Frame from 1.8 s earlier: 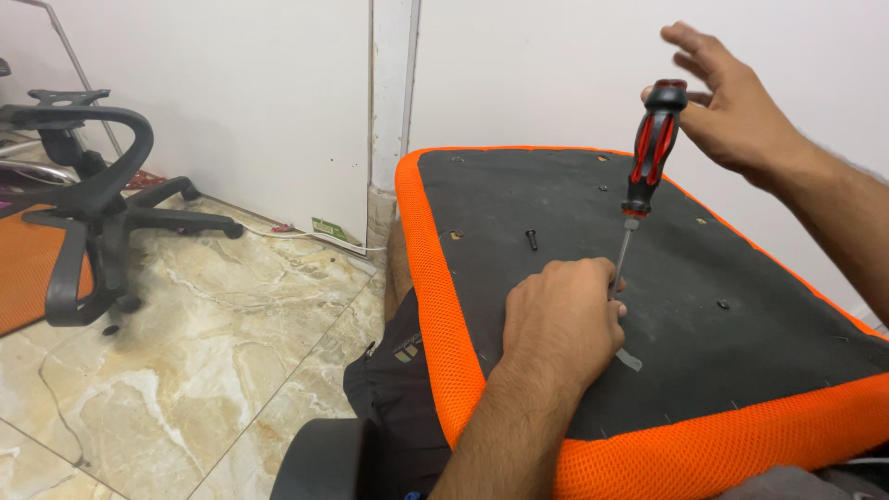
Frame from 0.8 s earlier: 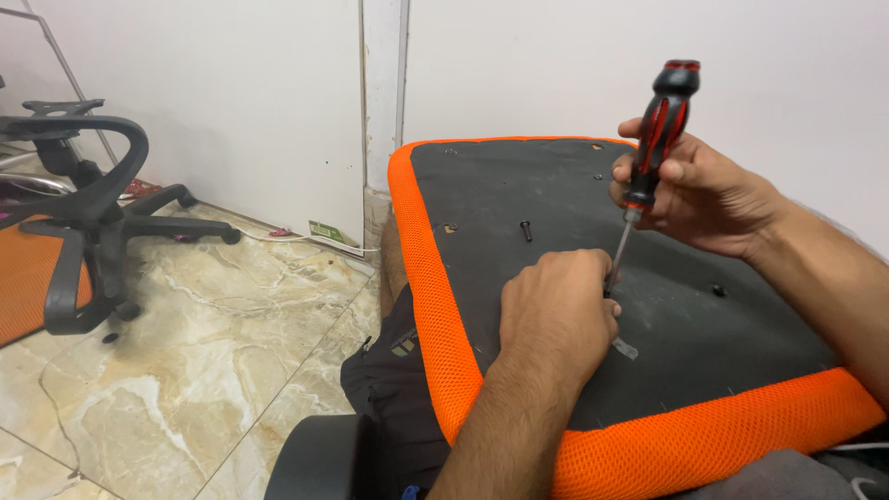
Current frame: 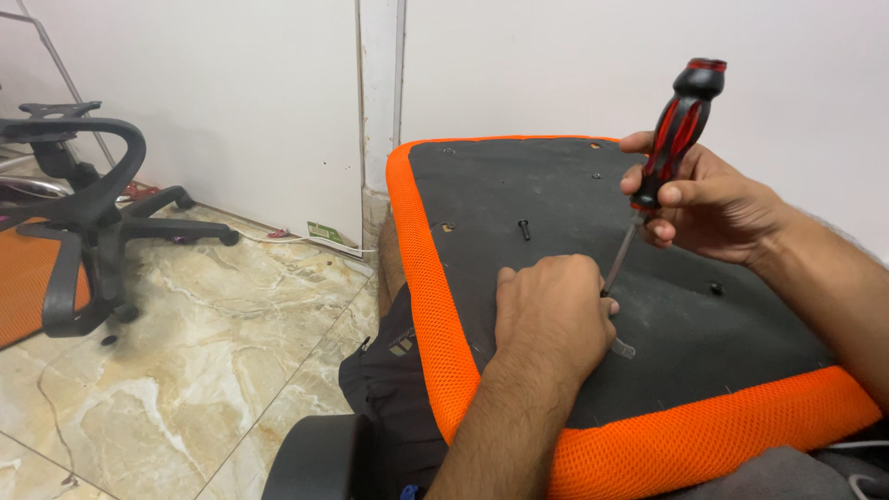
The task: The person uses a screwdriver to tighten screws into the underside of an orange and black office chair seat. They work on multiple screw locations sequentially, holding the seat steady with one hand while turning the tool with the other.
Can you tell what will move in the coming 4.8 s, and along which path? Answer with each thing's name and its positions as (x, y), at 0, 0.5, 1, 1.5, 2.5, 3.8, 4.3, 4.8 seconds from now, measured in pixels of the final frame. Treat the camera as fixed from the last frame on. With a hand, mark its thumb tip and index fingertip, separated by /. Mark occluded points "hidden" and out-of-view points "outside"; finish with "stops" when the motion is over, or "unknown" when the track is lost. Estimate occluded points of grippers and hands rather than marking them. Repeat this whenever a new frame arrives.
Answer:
red and black screwdriver: (658, 169) (648, 169) (631, 167) (634, 171) (655, 169) (655, 170) (657, 170) (666, 169)
right hand: (664, 193)/(620, 148) (663, 207)/(625, 163) (662, 203)/(617, 172) (654, 205)/(619, 173) (663, 203)/(628, 168) (674, 200)/(636, 168) (671, 209)/(635, 171) (674, 198)/(644, 167)

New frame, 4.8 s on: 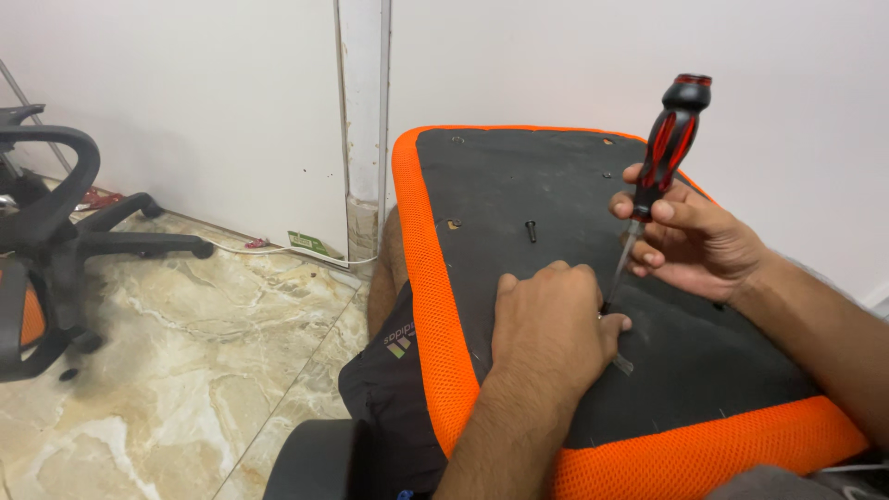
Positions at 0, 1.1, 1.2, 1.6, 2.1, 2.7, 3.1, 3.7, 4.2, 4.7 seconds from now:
red and black screwdriver: (654, 181) (643, 177) (649, 177) (659, 173) (648, 166) (671, 170) (665, 167) stops
left hand: (619, 328)/(590, 314) (606, 318)/(601, 293) (611, 324)/(598, 297) (610, 313)/(606, 288) (615, 316)/(587, 309) (611, 315)/(609, 288) (621, 306)/(605, 288) (632, 283)/(609, 285) (622, 307)/(607, 292) (615, 316)/(602, 297)
right hand: (663, 209)/(632, 179) (653, 203)/(622, 161) (659, 209)/(633, 162) (668, 195)/(637, 158) (670, 194)/(628, 165) (679, 202)/(643, 166) (668, 197)/(639, 162) (688, 185)/(640, 164) (693, 191)/(645, 170) (675, 190)/(636, 163)

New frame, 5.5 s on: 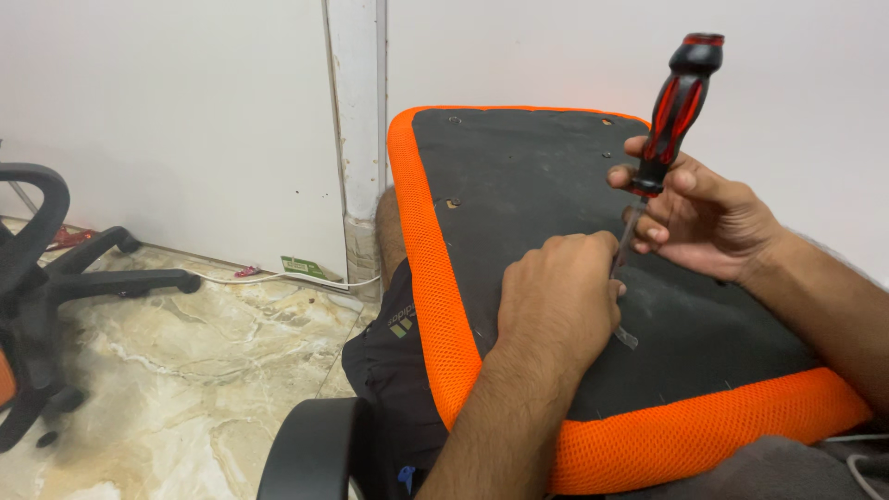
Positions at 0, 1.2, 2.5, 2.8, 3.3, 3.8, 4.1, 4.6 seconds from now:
red and black screwdriver: (658, 156) (651, 160) (646, 156) (650, 155) (694, 154) (748, 151) (778, 136) (819, 169)
left hand: (619, 292)/(604, 273) (618, 283)/(599, 276) (626, 262)/(612, 269) (602, 197)/(583, 212) (610, 296)/(586, 285) (608, 309)/(587, 285) (576, 289)/(572, 275) (658, 217)/(662, 199)
right hand: (683, 184)/(638, 154) (661, 185)/(631, 159) (661, 181)/(626, 173) (657, 186)/(633, 163) (653, 140)/(638, 152) (727, 122)/(702, 144) (752, 108)/(730, 135) (795, 137)/(760, 167)

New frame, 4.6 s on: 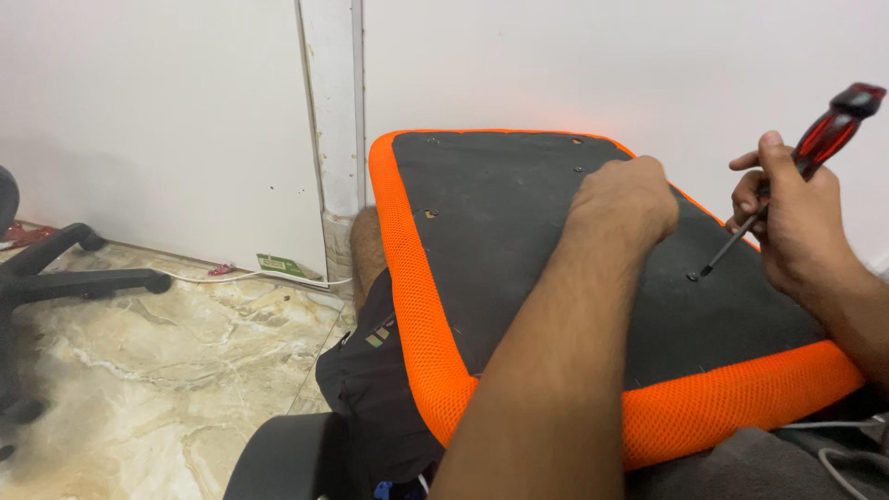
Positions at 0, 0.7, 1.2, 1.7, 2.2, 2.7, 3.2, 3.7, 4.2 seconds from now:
red and black screwdriver: (795, 169) (777, 166) (771, 166) (750, 166) (772, 173) (777, 174) (781, 172) (768, 172) (769, 169)
left hand: (642, 218)/(645, 200) (672, 277)/(681, 267) (688, 280)/(682, 268) (687, 278)/(674, 266) (683, 281)/(677, 269) (687, 278)/(688, 270) (653, 262)/(664, 257) (650, 259)/(663, 257) (662, 267)/(672, 253)
right hand: (772, 138)/(738, 168) (754, 135)/(722, 161) (753, 136)/(716, 166) (713, 160)/(694, 181) (726, 177)/(703, 196) (746, 166)/(712, 190) (757, 154)/(719, 175) (742, 157)/(701, 182) (735, 162)/(696, 187)

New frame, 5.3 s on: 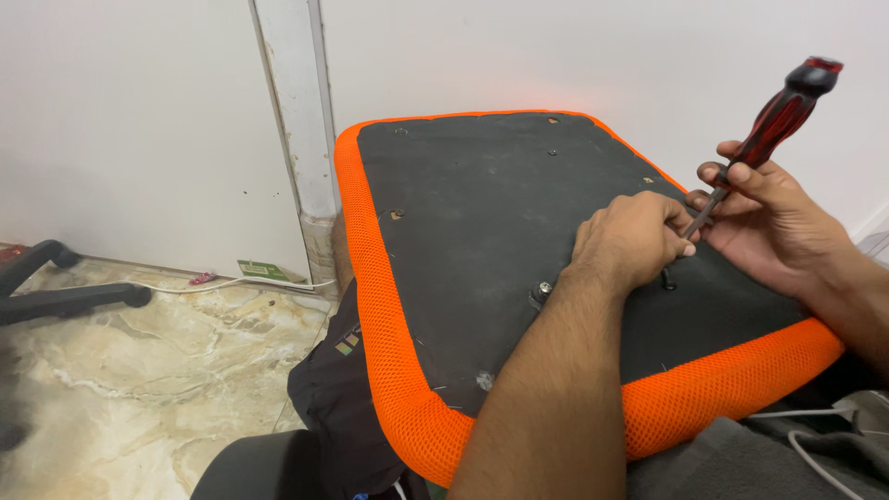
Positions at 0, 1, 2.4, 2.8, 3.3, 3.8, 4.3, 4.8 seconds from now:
red and black screwdriver: (751, 153) (736, 150) (749, 153) (737, 153) (735, 147) stops
left hand: (694, 251)/(685, 241) (696, 258)/(672, 250) (689, 267)/(674, 256) (687, 267)/(676, 256) (687, 263)/(681, 256) (692, 264)/(677, 254) stops
right hand: (733, 170)/(721, 154) (726, 176)/(713, 177) (738, 172)/(723, 172) (739, 172)/(716, 167) (735, 163)/(704, 163) (737, 164)/(707, 162) stops

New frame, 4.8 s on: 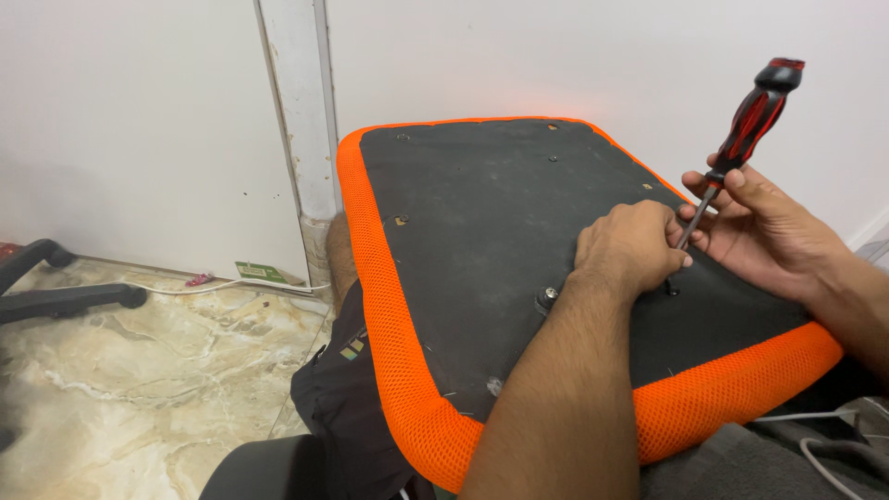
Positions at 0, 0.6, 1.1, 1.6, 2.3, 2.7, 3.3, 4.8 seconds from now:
red and black screwdriver: (733, 150) (729, 154) (704, 145) (696, 138) (733, 141) (726, 140) (742, 142) (724, 137)
black screw: (668, 286) (664, 286) (652, 277) (652, 272) (667, 275) stops
left hand: (684, 265)/(672, 256) (680, 268)/(664, 253) (666, 261)/(652, 246) (663, 255)/(651, 236) (682, 259)/(670, 241) (686, 256)/(673, 240) (685, 258)/(675, 240) (688, 247)/(668, 226)
right hand: (729, 172)/(711, 169) (725, 167)/(707, 167) (705, 158)/(694, 176) (704, 154)/(700, 174) (723, 153)/(712, 156) (733, 156)/(714, 158) (741, 157)/(717, 159) (737, 152)/(711, 168)

